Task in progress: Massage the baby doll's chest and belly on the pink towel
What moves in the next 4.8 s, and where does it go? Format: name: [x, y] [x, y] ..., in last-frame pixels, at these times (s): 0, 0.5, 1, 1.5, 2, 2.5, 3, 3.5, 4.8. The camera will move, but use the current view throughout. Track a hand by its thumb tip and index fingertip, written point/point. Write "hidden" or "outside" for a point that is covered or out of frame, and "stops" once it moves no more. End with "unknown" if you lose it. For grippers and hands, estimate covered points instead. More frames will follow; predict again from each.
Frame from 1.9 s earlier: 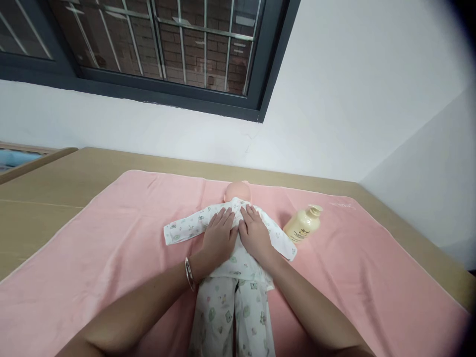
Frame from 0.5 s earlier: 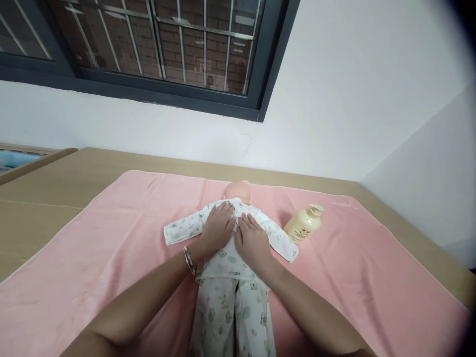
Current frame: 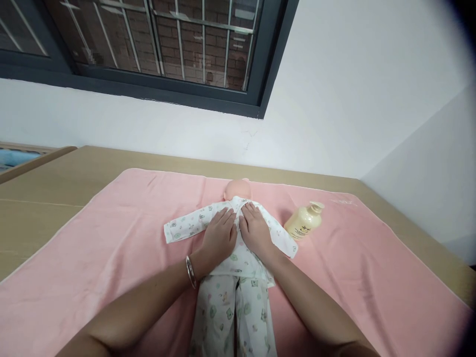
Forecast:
left hand: [234, 226]/[239, 215] [234, 219]/[235, 206] [234, 219]/[235, 206] [233, 219]/[235, 206] [233, 220]/[235, 206] [233, 221]/[233, 206] [235, 228]/[235, 216] [230, 214]/[235, 207] [232, 219]/[232, 204]
right hand: [243, 217]/[240, 206] [240, 225]/[238, 216] [240, 225]/[238, 214] [241, 225]/[239, 212] [241, 225]/[239, 211] [240, 225]/[238, 211] [243, 216]/[239, 206] [246, 226]/[237, 224] [239, 223]/[239, 209]

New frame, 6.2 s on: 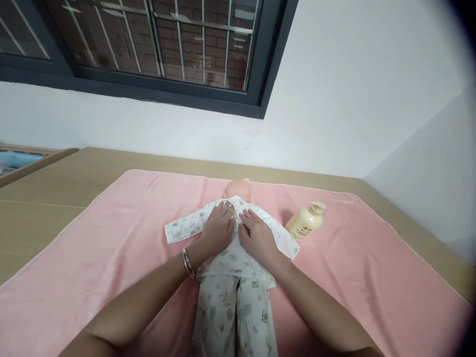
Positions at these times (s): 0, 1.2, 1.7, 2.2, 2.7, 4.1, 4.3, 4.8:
baby doll in white patterned pajamas: [237, 252] [236, 250] [235, 248] [235, 248] [236, 248] [242, 278] [246, 292] outside
left hand: [232, 219]/[235, 208] [234, 220]/[234, 207] [233, 216]/[234, 203] [233, 214]/[232, 210] [234, 215]/[233, 205] [228, 212]/[227, 200] [234, 213]/[234, 202] [289, 184]/[301, 186]
right hand: [243, 225]/[236, 216] [243, 221]/[242, 206] [241, 217]/[243, 202] [243, 215]/[245, 207] [241, 216]/[245, 205] [237, 233]/[239, 211] [237, 239]/[239, 214] [307, 206]/[311, 187]

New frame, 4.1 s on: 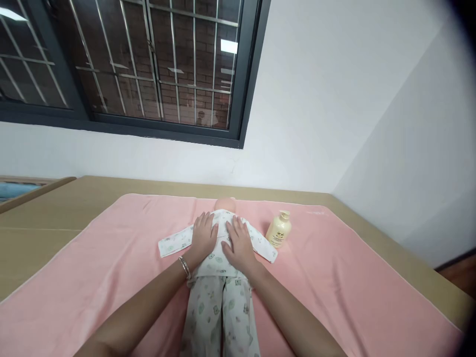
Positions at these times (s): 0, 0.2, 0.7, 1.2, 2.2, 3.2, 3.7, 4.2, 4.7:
baby doll in white patterned pajamas: [221, 259] [222, 266] [221, 293] [221, 293] [221, 293] [221, 293] [221, 293] [221, 293] [225, 260]
left hand: [215, 224]/[215, 215] [221, 224]/[220, 216] [262, 197]/[272, 199] [249, 212]/[262, 214] [226, 237]/[243, 219] unknown
right hand: [223, 242]/[224, 223] [223, 247]/[225, 225] [276, 214]/[279, 199] [272, 214]/[276, 208] [226, 250]/[234, 214] [239, 294]/[239, 237] [207, 351]/[221, 274] [215, 283]/[208, 258] [238, 231]/[243, 229]

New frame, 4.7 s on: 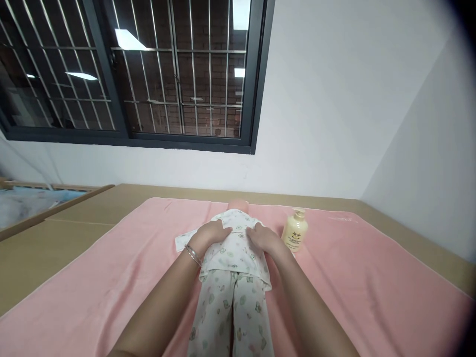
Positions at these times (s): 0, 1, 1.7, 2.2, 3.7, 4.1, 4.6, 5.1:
left hand: [232, 229]/[224, 225] [228, 214]/[234, 213] [230, 219]/[235, 216] [229, 220]/[232, 214] [233, 224]/[232, 216] [235, 224]/[233, 216] [235, 225]/[234, 225] [235, 225]/[233, 217]
right hand: [249, 227]/[255, 227] [231, 231]/[226, 221] [235, 224]/[233, 216] [239, 225]/[239, 219] [239, 225]/[239, 219] [243, 223]/[243, 217] [243, 225]/[242, 217] [240, 227]/[239, 224]

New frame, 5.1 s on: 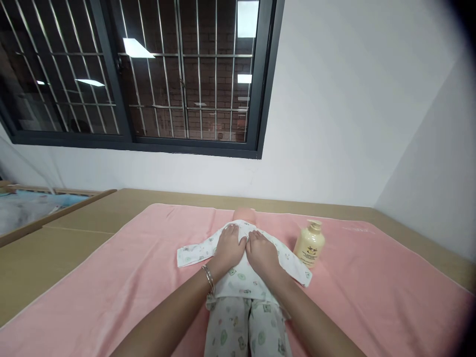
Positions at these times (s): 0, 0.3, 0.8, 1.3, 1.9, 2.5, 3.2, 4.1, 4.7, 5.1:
left hand: [244, 236]/[241, 227] [244, 236]/[241, 226] [246, 236]/[245, 242] [243, 235]/[243, 230] [243, 238]/[244, 229] [243, 237]/[240, 226] [242, 239]/[244, 230] [242, 238]/[244, 231] [243, 237]/[241, 228] [243, 237]/[242, 228]

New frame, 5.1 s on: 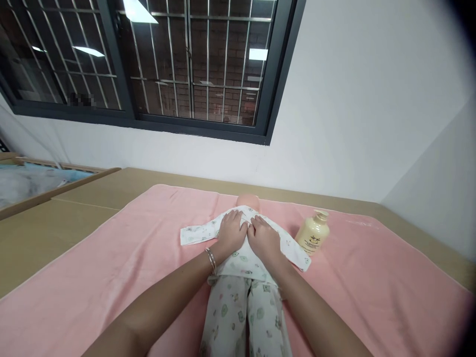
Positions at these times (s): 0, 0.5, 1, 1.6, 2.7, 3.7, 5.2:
left hand: [245, 222]/[245, 213] [245, 222]/[244, 213] [244, 223]/[245, 225] [243, 222]/[245, 218] [245, 221]/[244, 212] stops

